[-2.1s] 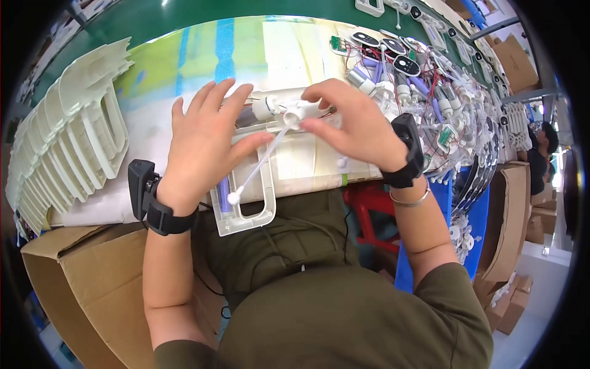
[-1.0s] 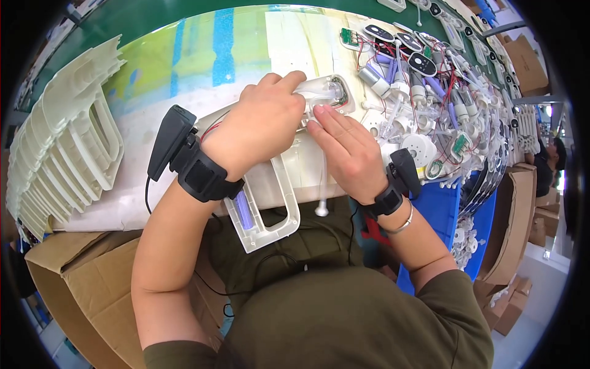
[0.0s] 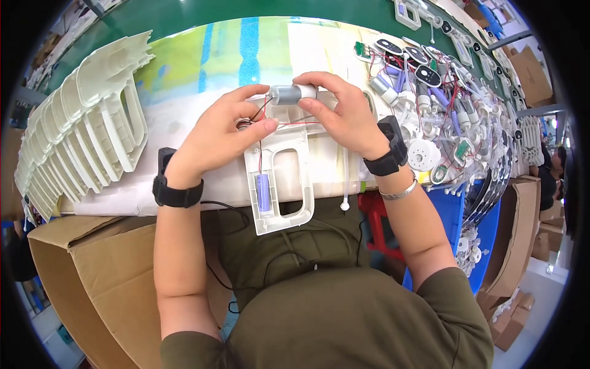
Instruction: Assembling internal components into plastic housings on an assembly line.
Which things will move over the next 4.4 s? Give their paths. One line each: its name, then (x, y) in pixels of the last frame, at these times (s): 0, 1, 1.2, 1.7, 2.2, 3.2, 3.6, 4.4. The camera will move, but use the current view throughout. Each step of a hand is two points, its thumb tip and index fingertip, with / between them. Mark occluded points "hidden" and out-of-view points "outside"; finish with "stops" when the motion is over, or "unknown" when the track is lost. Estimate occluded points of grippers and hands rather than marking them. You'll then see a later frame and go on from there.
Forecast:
white plastic toy gun housing half: (278, 140) (304, 139) (307, 122) outside outside stops
wired motor, battery and circuit board assembly: (291, 94) (313, 110) (323, 104) outside outside stops
white plastic toy gun housing half: hidden hidden hidden hidden hidden (307, 91) (273, 119) (273, 119)
wired motor, battery and circuit board assembly: (383, 89) (383, 89) (383, 89) (383, 89) (383, 89) (383, 89) (383, 89) (387, 110)
wired motor assembly with black control panel: hidden hidden hidden (391, 49) (391, 49) (391, 49) (391, 49) (383, 74)
left hand: (271, 123)/(258, 124) (293, 130)/(298, 91) (297, 119)/(299, 91) outside outside (255, 71)/(252, 61) (358, 47)/(361, 36) (347, 79)/(370, 55)
right hand: (302, 103)/(300, 85) (322, 137)/(317, 131) (323, 133)/(319, 127) (328, 158)/(331, 140) (339, 171)/(342, 159) (381, 199)/(392, 191) (424, 151)/(435, 139) (416, 80)/(419, 66)

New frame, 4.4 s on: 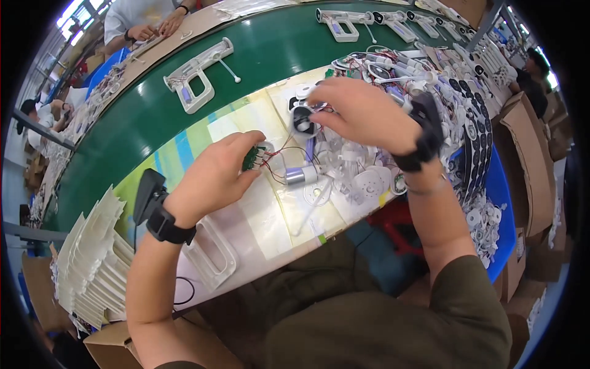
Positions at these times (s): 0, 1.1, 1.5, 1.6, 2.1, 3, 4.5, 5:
wired motor, battery and circuit board assembly: (300, 174) (298, 106) (297, 148) (304, 165) (284, 165) (288, 163) (291, 113) (269, 133)
wired motor assembly with black control panel: (303, 121) (394, 47) (385, 93) (378, 95) (422, 97) (322, 102) (321, 106) (304, 105)
left hand: (254, 170)/(261, 135) (228, 94)/(228, 37) (230, 153)/(229, 113) (244, 167)/(245, 130) (230, 165)/(229, 134) (256, 151)/(262, 120) (227, 52)/outside (220, 79)/(230, 41)
right hand: (318, 122)/(315, 105) (442, 30)/(420, 18) (443, 43)/(419, 33) (419, 41)/(401, 38) (446, 38)/(432, 35) (322, 84)/(321, 80) (333, 111)/(316, 89) (303, 131)/(299, 129)

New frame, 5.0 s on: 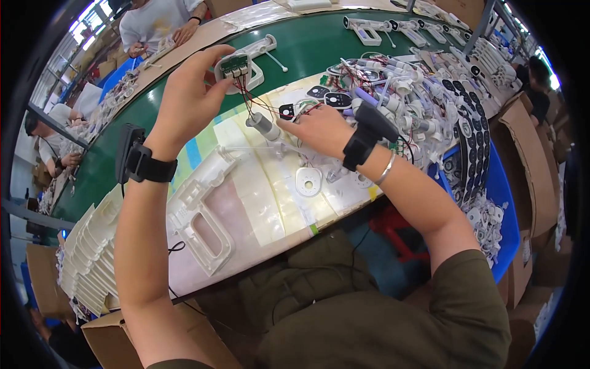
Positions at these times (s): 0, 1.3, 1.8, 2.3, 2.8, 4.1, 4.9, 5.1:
wired motor, battery and circuit board assembly: (263, 125) (191, 38) (213, 166) (245, 177) (231, 183) (217, 221) (226, 190) (218, 194)
right hand: (301, 131)/(297, 129) (333, 127)/(325, 99) (222, 210)/(230, 141) (238, 195)/(238, 175) (237, 203)/(221, 178) (208, 238)/(209, 220) (220, 210)/(224, 172) (207, 212)/(214, 185)

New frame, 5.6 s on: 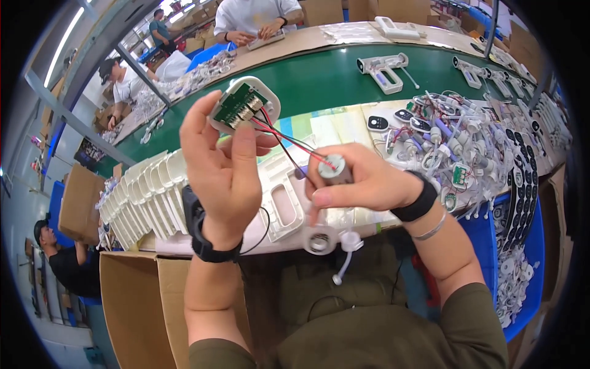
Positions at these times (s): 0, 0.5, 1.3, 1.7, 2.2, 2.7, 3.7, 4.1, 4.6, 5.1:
wired motor, battery and circuit board assembly: (334, 170) (284, 164) (299, 178) (294, 183) (293, 183) (289, 186) (309, 175) (308, 176) (270, 198) (270, 192)
left hand: (245, 128)/(213, 94) (243, 177)/(234, 166) (266, 186)/(261, 171) (265, 192)/(254, 177) (259, 191)/(248, 178) (258, 197)/(248, 182) (267, 226)/(262, 217) (253, 211)/(249, 203) (268, 222)/(265, 214) (277, 225)/(273, 214)
right hand: (312, 199)/(315, 192) (277, 179)/(283, 166) (302, 186)/(307, 176) (300, 188)/(305, 177) (302, 189)/(305, 180) (304, 188)/(300, 179) (279, 202)/(272, 199) (268, 201)/(267, 199) (281, 192)/(284, 192) (281, 192)/(282, 195)

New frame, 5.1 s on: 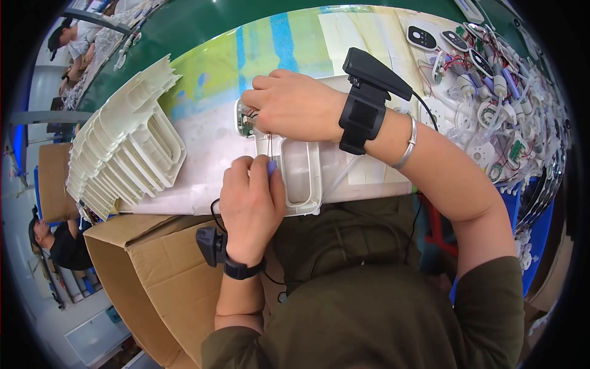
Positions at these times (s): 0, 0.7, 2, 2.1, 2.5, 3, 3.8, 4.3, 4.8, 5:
white plastic toy gun housing half: (293, 148) (293, 148) (293, 148) (293, 148) (293, 148) (293, 148) (293, 148) (311, 126) (306, 132) (305, 133)
wired motor, battery and circuit board assembly: (258, 125) (257, 125) (361, 102) (360, 110) (367, 113) (351, 96) (319, 94) (314, 93) (307, 104) (310, 105)
left hand: (271, 173)/(265, 158) (270, 170)/(270, 143) (363, 111)/(360, 93) (356, 118)/(353, 101) (349, 119)/(355, 106) (340, 110)/(341, 89) (266, 138)/(259, 95) (290, 138)/(282, 95) (289, 145)/(281, 101) (294, 146)/(282, 103)
right hand: (275, 123)/(277, 126) (270, 126)/(266, 122) (370, 147)/(390, 124) (371, 148)/(387, 121) (374, 140)/(382, 96) (356, 98)/(366, 67) (353, 76)/(369, 76) (372, 64)/(385, 66) (372, 73)/(388, 77) (369, 82)/(388, 81)

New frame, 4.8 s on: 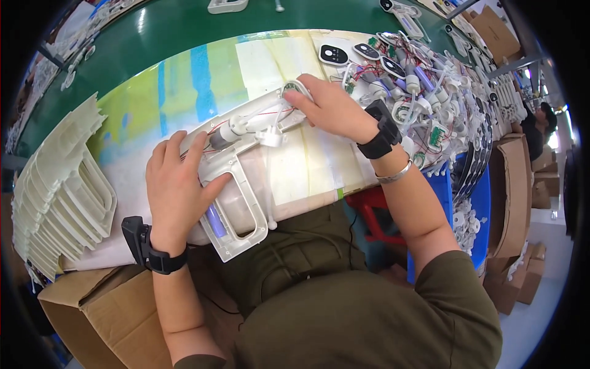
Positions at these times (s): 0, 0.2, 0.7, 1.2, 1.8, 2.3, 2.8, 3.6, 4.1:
white plastic toy gun housing half: (229, 161) (224, 161) (227, 164) (233, 166) (238, 172) (245, 178) stops
wired motor, battery and circuit board assembly: (227, 134) (229, 134) (229, 136) (233, 128) (263, 123) (246, 131) (206, 141) (208, 144) (212, 140)
left hand: (214, 177)/(202, 134) (218, 177)/(204, 136) (217, 178)/(204, 137) (223, 157)/(215, 127) (250, 128)/(254, 121) (229, 142)/(235, 114) (187, 160)/(190, 135) (202, 174)/(199, 167) (210, 163)/(202, 143)
right hand: (287, 95)/(303, 96) (284, 104)/(302, 100) (282, 105)/(302, 102) (293, 139)/(281, 124) (289, 132)/(275, 122) (276, 154)/(267, 136) (226, 146)/(221, 130) (225, 153)/(221, 135) (238, 151)/(233, 131)

